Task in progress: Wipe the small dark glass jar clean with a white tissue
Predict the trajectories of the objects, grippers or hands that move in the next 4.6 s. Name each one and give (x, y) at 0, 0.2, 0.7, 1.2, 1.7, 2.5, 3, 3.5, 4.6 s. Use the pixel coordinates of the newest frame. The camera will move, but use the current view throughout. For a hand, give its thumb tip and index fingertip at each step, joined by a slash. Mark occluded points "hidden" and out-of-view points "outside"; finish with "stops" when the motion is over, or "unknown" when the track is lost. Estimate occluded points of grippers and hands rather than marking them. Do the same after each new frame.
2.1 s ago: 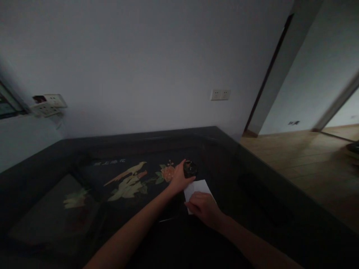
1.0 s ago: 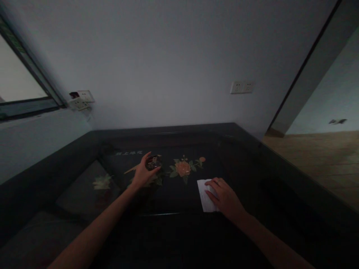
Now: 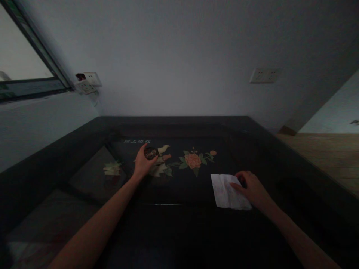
white tissue: (229, 191) (229, 191) (229, 193) (230, 193) (229, 196) (183, 202) (147, 178) (145, 177) (138, 190)
left hand: (157, 156)/(147, 144) (157, 156)/(147, 144) (157, 156)/(147, 145) (156, 156)/(149, 143) (174, 166)/(180, 159) (178, 188)/(180, 173) (143, 174)/(145, 169) (157, 183)/(159, 169) (197, 206)/(198, 211)
right hand: (232, 182)/(235, 179) (233, 182)/(236, 180) (232, 181)/(234, 179) (232, 182)/(234, 179) (230, 180)/(232, 182) (216, 193)/(218, 191) (202, 194)/(200, 192) (193, 184)/(190, 184) (185, 199)/(176, 196)

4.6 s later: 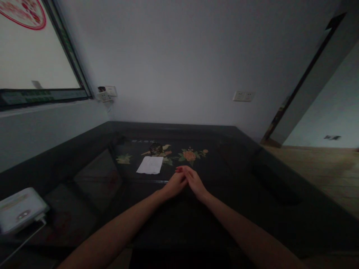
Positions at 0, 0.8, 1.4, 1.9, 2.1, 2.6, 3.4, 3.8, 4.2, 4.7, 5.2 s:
left hand: (192, 176)/(192, 181) (190, 181)/(194, 181) (190, 182)/(194, 181) (190, 185)/(194, 184) stops
right hand: (184, 166)/(178, 169) (181, 172)/(178, 178) stops

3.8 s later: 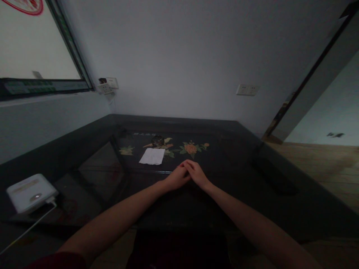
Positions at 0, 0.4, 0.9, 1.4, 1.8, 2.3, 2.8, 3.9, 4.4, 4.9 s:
small dark glass jar: (159, 141) (159, 141) (159, 141) (159, 141) (159, 141) (159, 141) (159, 141) (158, 140) (161, 141) (180, 152)
white tissue: (153, 156) (153, 156) (153, 156) (153, 156) (153, 156) (153, 156) (153, 156) (157, 158) (160, 160) (197, 164)
left hand: (191, 175)/(195, 174) (192, 175)/(195, 173) (192, 175)/(195, 173) (191, 175)/(195, 173) (192, 175)/(195, 173) (191, 176)/(195, 174) (190, 176)/(193, 173) (161, 143)/(153, 135) (164, 145)/(159, 140) (182, 159)/(179, 146)
right hand: (183, 163)/(180, 168) (183, 163)/(180, 168) (183, 163)/(179, 168) (183, 163)/(179, 168) (183, 163)/(179, 168) (183, 163)/(180, 168) (183, 161)/(179, 167) (158, 153)/(165, 148) (168, 155)/(167, 154) (202, 157)/(202, 154)

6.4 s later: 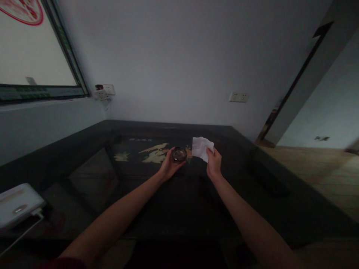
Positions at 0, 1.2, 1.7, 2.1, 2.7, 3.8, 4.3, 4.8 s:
white tissue: (202, 148) (181, 161) (179, 163) (183, 164) (181, 160) (182, 160) (180, 160) (177, 165)
left hand: (174, 151)/(175, 147) (175, 153)/(184, 153) stops
right hand: (207, 148)/(205, 145) (175, 169)/(174, 160) (178, 171)/(174, 168) (179, 170)/(175, 166) (178, 169)/(173, 164) (181, 166)/(177, 161) (172, 169)/(172, 162) (176, 172)/(172, 166)

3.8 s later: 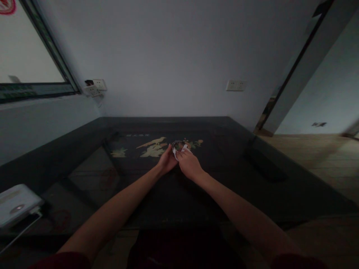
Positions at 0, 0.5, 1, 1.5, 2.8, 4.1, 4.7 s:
right hand: (179, 158)/(174, 153) (170, 162)/(169, 155) (174, 164)/(170, 159) (178, 162)/(173, 157) (177, 163)/(174, 156) (176, 164)/(173, 157) (171, 166)/(169, 161)

